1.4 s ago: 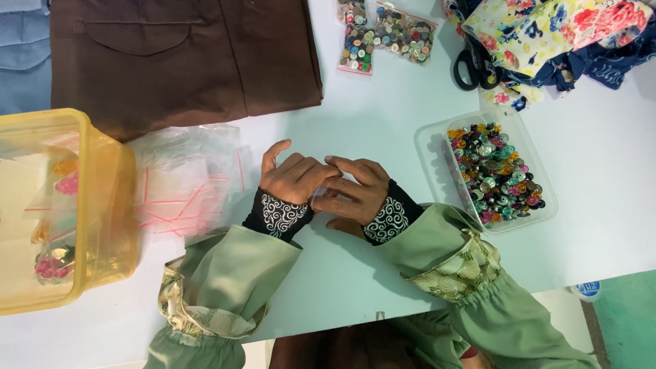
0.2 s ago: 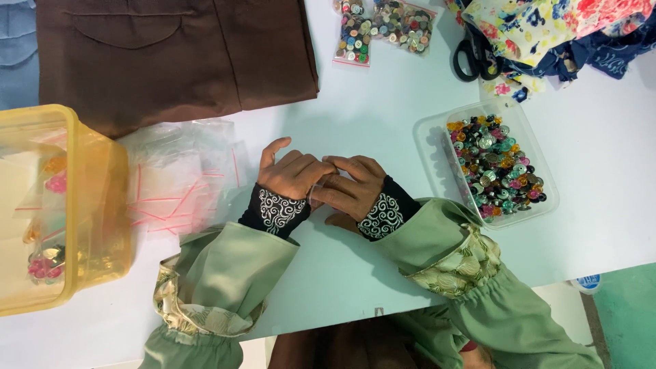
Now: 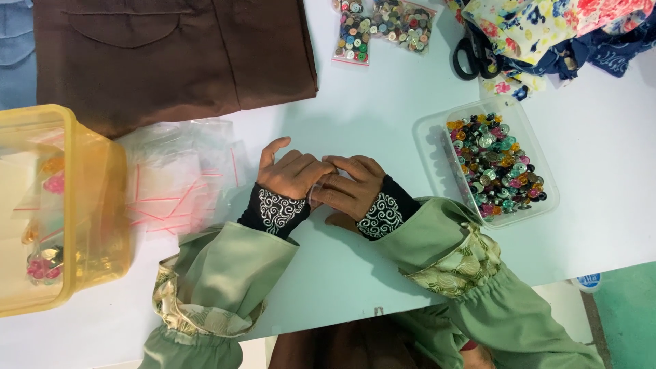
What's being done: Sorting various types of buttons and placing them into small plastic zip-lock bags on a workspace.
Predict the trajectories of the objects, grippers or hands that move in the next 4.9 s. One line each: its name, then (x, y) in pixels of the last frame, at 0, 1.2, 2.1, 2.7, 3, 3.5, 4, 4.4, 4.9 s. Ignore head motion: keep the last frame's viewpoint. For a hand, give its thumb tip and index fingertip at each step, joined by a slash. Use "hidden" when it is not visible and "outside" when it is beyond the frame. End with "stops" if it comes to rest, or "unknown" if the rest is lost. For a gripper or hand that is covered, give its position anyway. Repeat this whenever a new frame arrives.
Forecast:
left hand: (338, 179)/(323, 169) (328, 170)/(325, 170) (340, 186)/(322, 171) (326, 166)/(324, 168) (328, 167)/(322, 164) (339, 183)/(320, 167) (336, 176)/(323, 170) (326, 167)/(324, 169) (325, 163)/(325, 170)
right hand: (316, 219)/(313, 193) (316, 219)/(315, 194) (325, 213)/(318, 193) (319, 208)/(319, 193) (318, 213)/(310, 188) (319, 207)/(309, 187) (321, 205)/(319, 191) stops

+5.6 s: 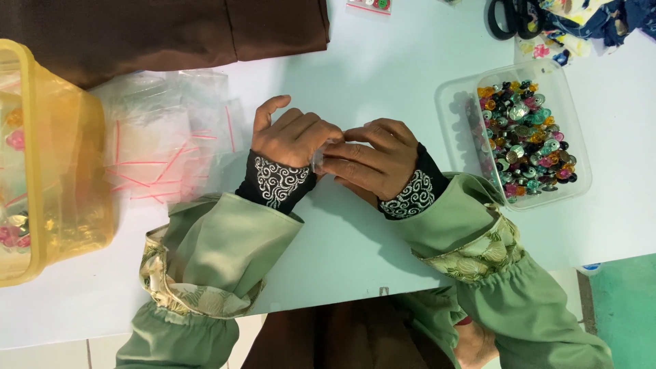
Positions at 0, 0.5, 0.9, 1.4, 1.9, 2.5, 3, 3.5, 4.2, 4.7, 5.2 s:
left hand: (330, 128)/(330, 134) (326, 133)/(326, 133) (325, 131)/(329, 134) (326, 130)/(331, 134) (342, 144)/(339, 139) (347, 147)/(342, 139) (339, 152)/(338, 136) (344, 147)/(340, 133) (337, 144)/(336, 135) (344, 148)/(342, 140) (340, 151)/(341, 141)
right hand: (334, 171)/(326, 162) (363, 131)/(355, 109) (383, 112)/(375, 89) (372, 171)/(367, 148) (361, 155)/(355, 153) (357, 148)/(347, 142) (342, 173)/(337, 170) (358, 150)/(354, 148) (354, 162)/(351, 164) (357, 162)/(345, 156) (381, 175)/(377, 154)

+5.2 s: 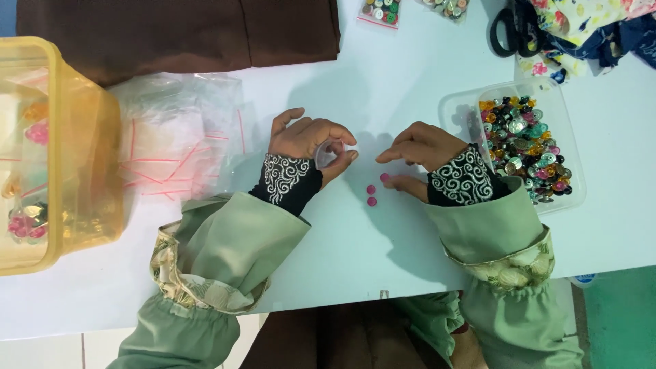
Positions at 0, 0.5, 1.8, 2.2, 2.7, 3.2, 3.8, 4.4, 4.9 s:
small clear zip-lock bag: (331, 154) (332, 157) (325, 152) (326, 155) (321, 156) (330, 154) (346, 133) (347, 145) (346, 147)
pink button: (372, 201) (372, 201) (369, 194) (370, 183) hidden hidden hidden hidden hidden
left hand: (346, 154)/(348, 144) (352, 158)/(351, 148) (356, 158)/(348, 144) (355, 159)/(348, 145) (351, 153)/(344, 136) (354, 162)/(350, 124) (360, 163)/(360, 130) (353, 140)/(348, 129) (348, 139)/(345, 135)
right hand: (384, 179)/(382, 159) (376, 186)/(372, 177) (363, 201)/(360, 190) (365, 185)/(360, 185) (321, 172)/(318, 157) (336, 157)/(336, 151) (366, 127)/(373, 119) (353, 136)/(358, 133) (352, 140)/(355, 139)

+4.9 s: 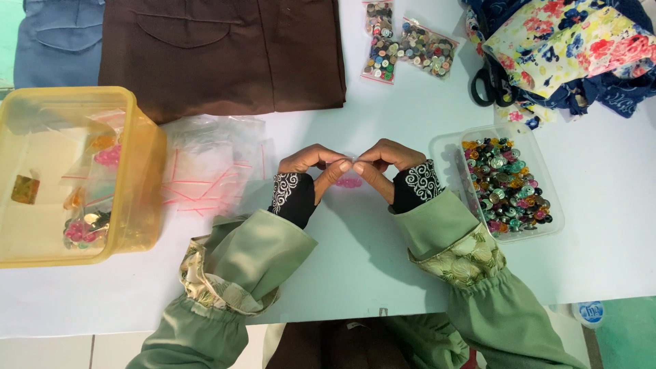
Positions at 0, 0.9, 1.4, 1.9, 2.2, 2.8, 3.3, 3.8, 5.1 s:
small clear zip-lock bag: (348, 171) (352, 162) (355, 171) (354, 173) (353, 172) (352, 169) (357, 159) (350, 147) (356, 141)
left hand: (350, 165)/(348, 162) (347, 155)/(348, 147) (359, 163)/(357, 159) (346, 169)/(348, 171) (353, 176)/(351, 158) (335, 161)/(350, 148) (365, 183)/(359, 166) (355, 173)/(347, 149) (359, 175)/(350, 147)
right hand: (353, 165)/(356, 165) (366, 153)/(364, 144) (363, 153)/(367, 147) (355, 159)/(361, 167) (357, 159)/(372, 179) (362, 157)/(361, 157) (377, 143)/(373, 145) (358, 159)/(359, 154) (357, 161)/(358, 160)

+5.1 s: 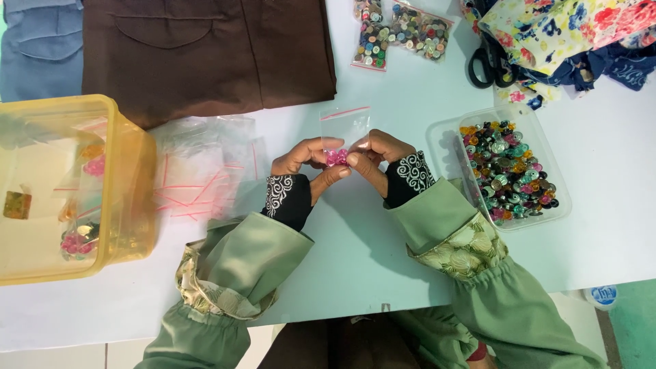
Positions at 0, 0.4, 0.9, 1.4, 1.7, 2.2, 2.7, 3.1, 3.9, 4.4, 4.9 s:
small clear zip-lock bag: (343, 136) (350, 139) (343, 126) (324, 127) (330, 130) (326, 132) (340, 136) (343, 138) (348, 145) (352, 135) (367, 120)
left hand: (349, 171)/(338, 142) (348, 166)/(334, 135) (351, 170)/(340, 131) (344, 155)/(339, 139) (346, 157)/(343, 140) (343, 163)/(340, 149) (344, 159)/(335, 153) (344, 161)/(336, 154) (336, 161)/(338, 162) (347, 163)/(343, 154) (335, 152)/(324, 134)
right hand: (346, 157)/(348, 156) (348, 154)/(349, 148) (349, 151)/(357, 136) (359, 144)/(361, 131) (352, 149)/(355, 138) (347, 153)/(353, 141) (343, 157)/(350, 149) (342, 160)/(349, 154) (345, 157)/(346, 148) (351, 149)/(349, 144) (354, 146)/(358, 137)

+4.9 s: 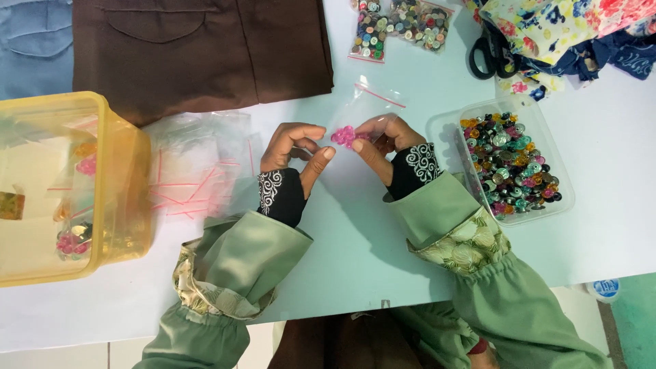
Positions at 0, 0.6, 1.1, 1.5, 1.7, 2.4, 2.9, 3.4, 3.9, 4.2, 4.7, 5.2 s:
small clear zip-lock bag: (366, 115) (319, 117) (329, 123) (335, 125) (338, 128) (330, 120) (333, 121) (341, 134) (348, 142) (351, 140) (344, 131) (345, 126)
left hand: (333, 149)/(321, 131) (337, 148)/(333, 127) (342, 157)/(331, 126) (338, 158)/(325, 126) (338, 158)/(326, 128) (335, 152)/(330, 149) (334, 151)/(331, 149) (338, 150)/(336, 144) (341, 151)/(335, 142) (341, 153)/(337, 142) (338, 150)/(329, 129) (342, 156)/(333, 132)
right hand: (353, 142)/(356, 133) (361, 138)/(364, 122) (347, 146)/(353, 140) (345, 150)/(350, 143) (344, 151)/(353, 144) (344, 154)/(354, 152) (344, 154)/(355, 153) (343, 155)/(349, 146) (344, 152)/(349, 145) (339, 147)/(344, 144) (342, 152)/(352, 144) (341, 153)/(347, 144)

